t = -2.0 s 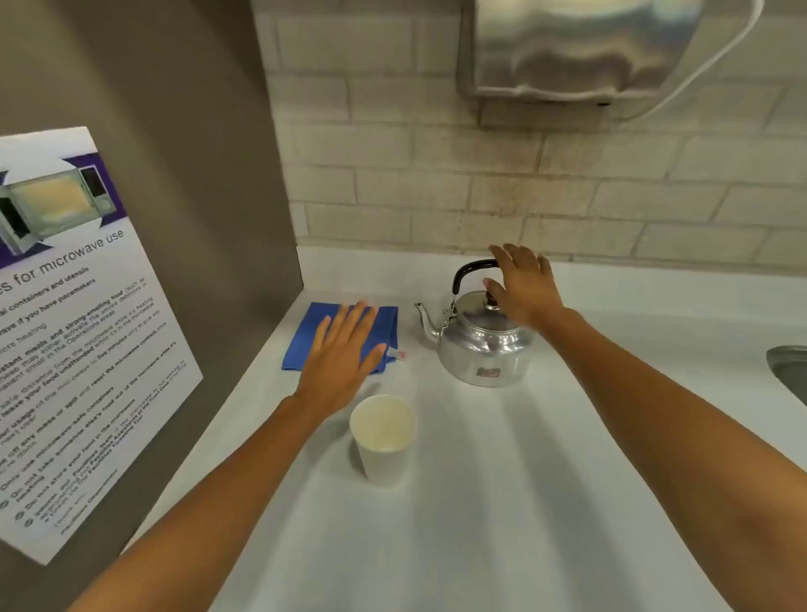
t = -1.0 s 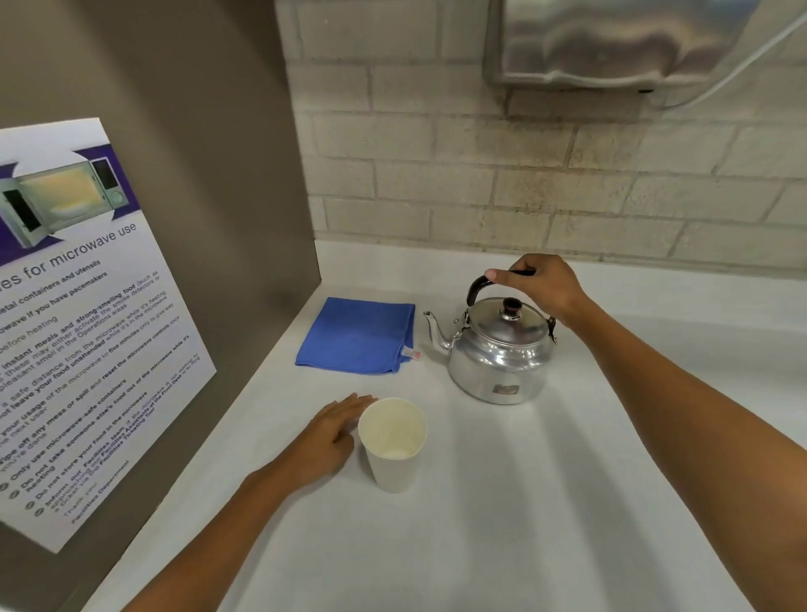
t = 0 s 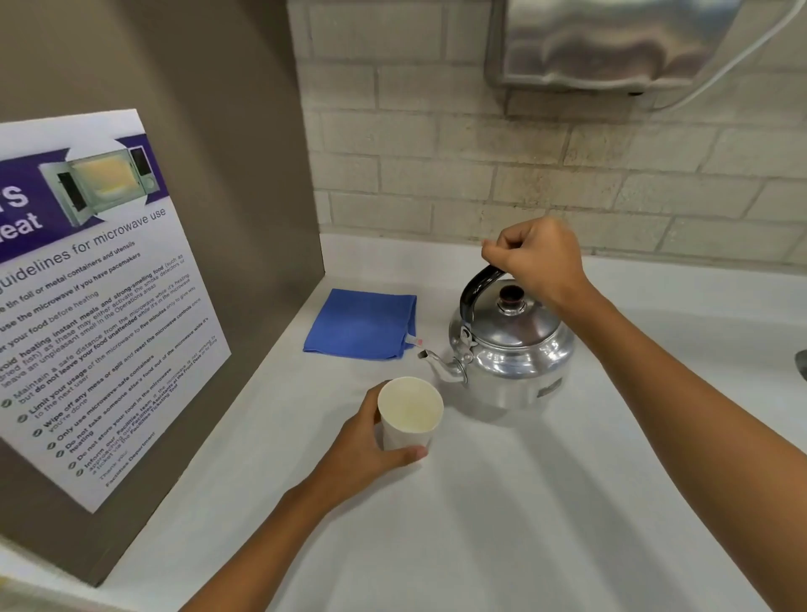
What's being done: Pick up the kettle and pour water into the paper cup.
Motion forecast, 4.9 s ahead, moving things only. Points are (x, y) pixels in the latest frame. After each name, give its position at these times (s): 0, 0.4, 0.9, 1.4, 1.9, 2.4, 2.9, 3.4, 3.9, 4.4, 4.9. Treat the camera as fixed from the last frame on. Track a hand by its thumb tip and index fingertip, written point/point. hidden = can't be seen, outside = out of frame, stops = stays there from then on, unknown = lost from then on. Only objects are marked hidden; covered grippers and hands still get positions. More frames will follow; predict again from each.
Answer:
silver kettle with black handle: (512, 346) (524, 338) (536, 332) (531, 328) (534, 327) (532, 327) (534, 324) (533, 322) stops
white paper cup: (410, 416) (420, 403) (434, 399) stops
left hand: (432, 451)/(406, 381) (443, 434)/(408, 373) (459, 429)/(422, 370) stops
right hand: (486, 241)/(507, 269) (496, 236)/(522, 262) (502, 246)/(532, 261) (488, 248)/(511, 263) (488, 249)/(511, 264) (486, 252)/(509, 267) (487, 249)/(510, 263) (487, 247)/(508, 262) (487, 246)/(508, 260) stops

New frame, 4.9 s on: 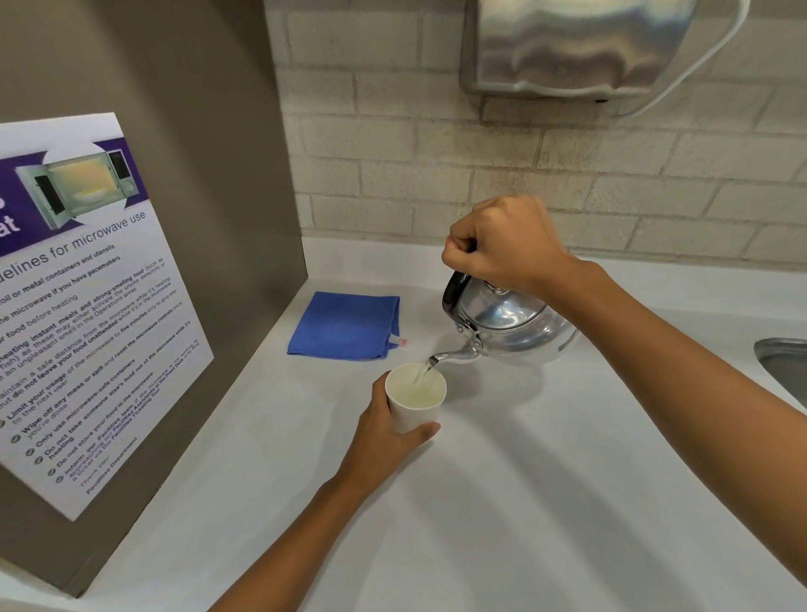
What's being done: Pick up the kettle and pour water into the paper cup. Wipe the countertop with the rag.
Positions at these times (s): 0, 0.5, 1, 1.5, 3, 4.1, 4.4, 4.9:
silver kettle with black handle: (512, 312) (515, 311) (520, 323) (516, 333) (491, 329) stops
left hand: (440, 424)/(402, 372) (441, 424)/(402, 372) (440, 425)/(402, 371) (441, 425)/(402, 371) (442, 425)/(407, 373) (368, 375)/(366, 329) (371, 332)/(367, 302) (358, 342)/(354, 320)
right hand: (464, 240)/(486, 253) (466, 238)/(485, 252) (476, 245)/(498, 253) (489, 242)/(519, 253) (504, 247)/(511, 260) (491, 271)/(492, 254) (477, 345)/(468, 324) (454, 410)/(454, 391)

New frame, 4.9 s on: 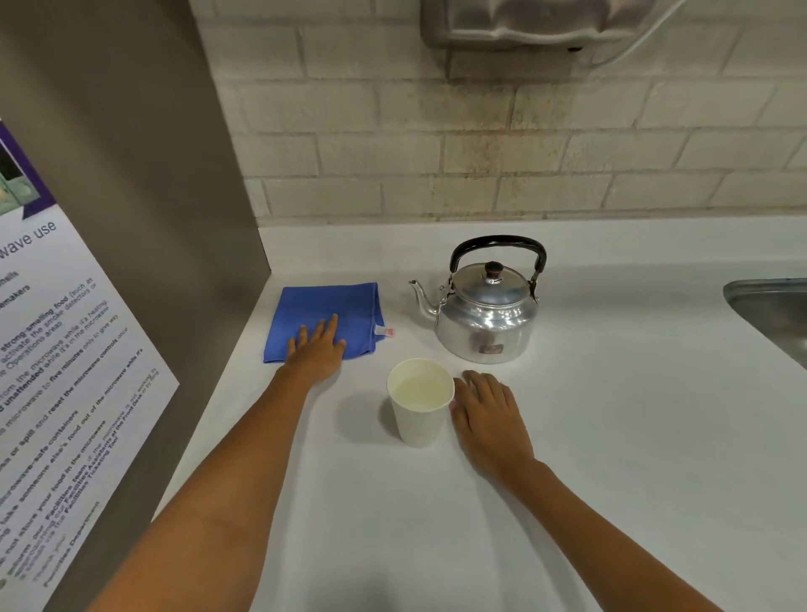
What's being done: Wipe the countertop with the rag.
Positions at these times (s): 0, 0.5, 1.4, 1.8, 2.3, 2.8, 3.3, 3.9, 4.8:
blue rag: (324, 322) (343, 357) (362, 361) (366, 366) (324, 442) (337, 502) (408, 575) (422, 551) (427, 568)
left hand: (341, 338)/(332, 314) (364, 375)/(357, 368) (384, 374)/(395, 348) (394, 380)/(398, 349) (375, 452)/(358, 401) (390, 514)/(359, 448) (470, 561)/(433, 499) (478, 538)/(434, 486) (501, 586)/(449, 503)

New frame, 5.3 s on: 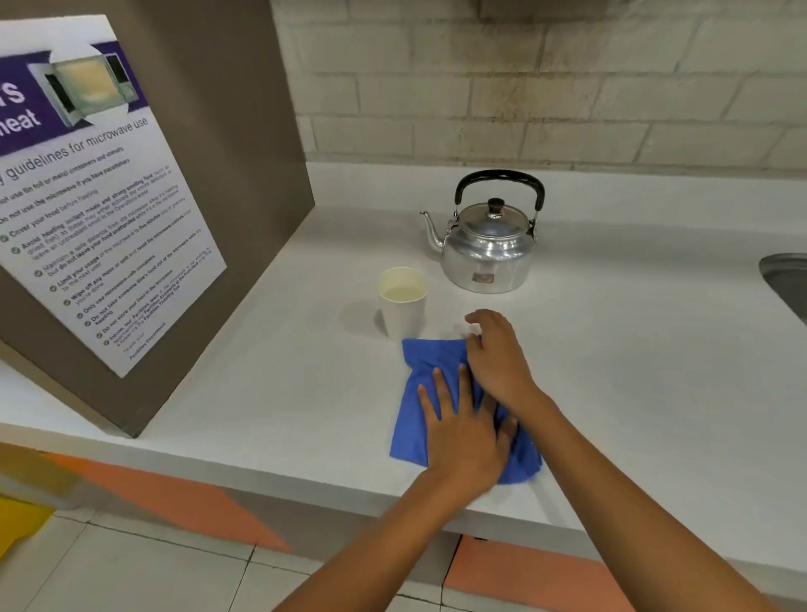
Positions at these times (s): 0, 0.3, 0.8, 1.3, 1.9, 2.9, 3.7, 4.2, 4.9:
blue rag: (462, 409) (468, 404) (485, 347) (489, 341) (509, 337) (463, 407) (417, 423) (328, 403) (317, 257)
left hand: (510, 411)/(492, 370) (367, 355)/(374, 338) (373, 348)/(357, 319) (373, 349)/(357, 318) (374, 349)/(357, 319) (380, 358)/(372, 344) (381, 384)/(368, 391) (304, 352)/(301, 356) (287, 221)/(291, 223)
right hand: (476, 335)/(467, 316) (428, 385)/(449, 348) (451, 330)/(464, 304) (462, 328)/(459, 301) (473, 322)/(484, 298) (419, 385)/(444, 352) (457, 389)/(462, 385) (375, 377)/(374, 370) (336, 201)/(334, 201)

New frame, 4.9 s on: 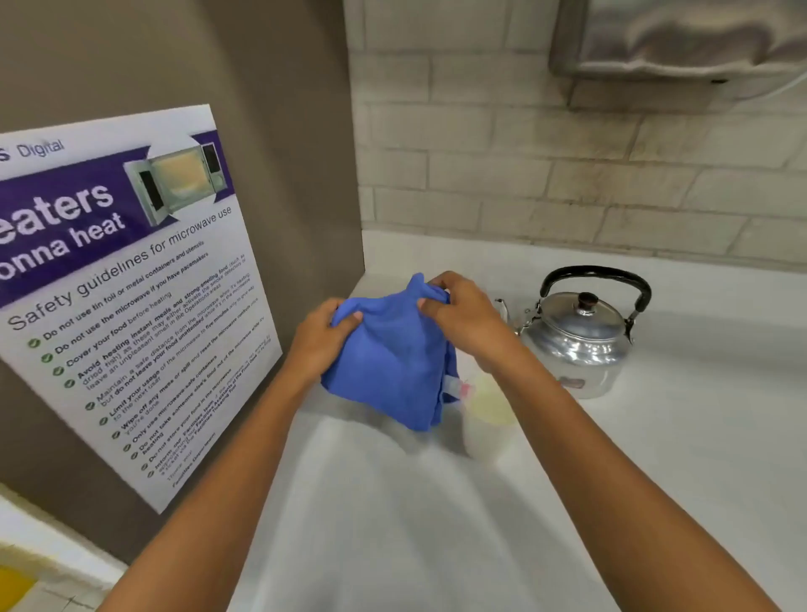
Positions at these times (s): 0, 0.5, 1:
blue rag: (392, 356) (422, 317) (424, 333)
left hand: (358, 310)/(361, 311) (388, 290)/(392, 277) (391, 317)/(395, 294)
right hand: (424, 299)/(420, 297) (466, 287)/(458, 263) (461, 304)/(447, 270)

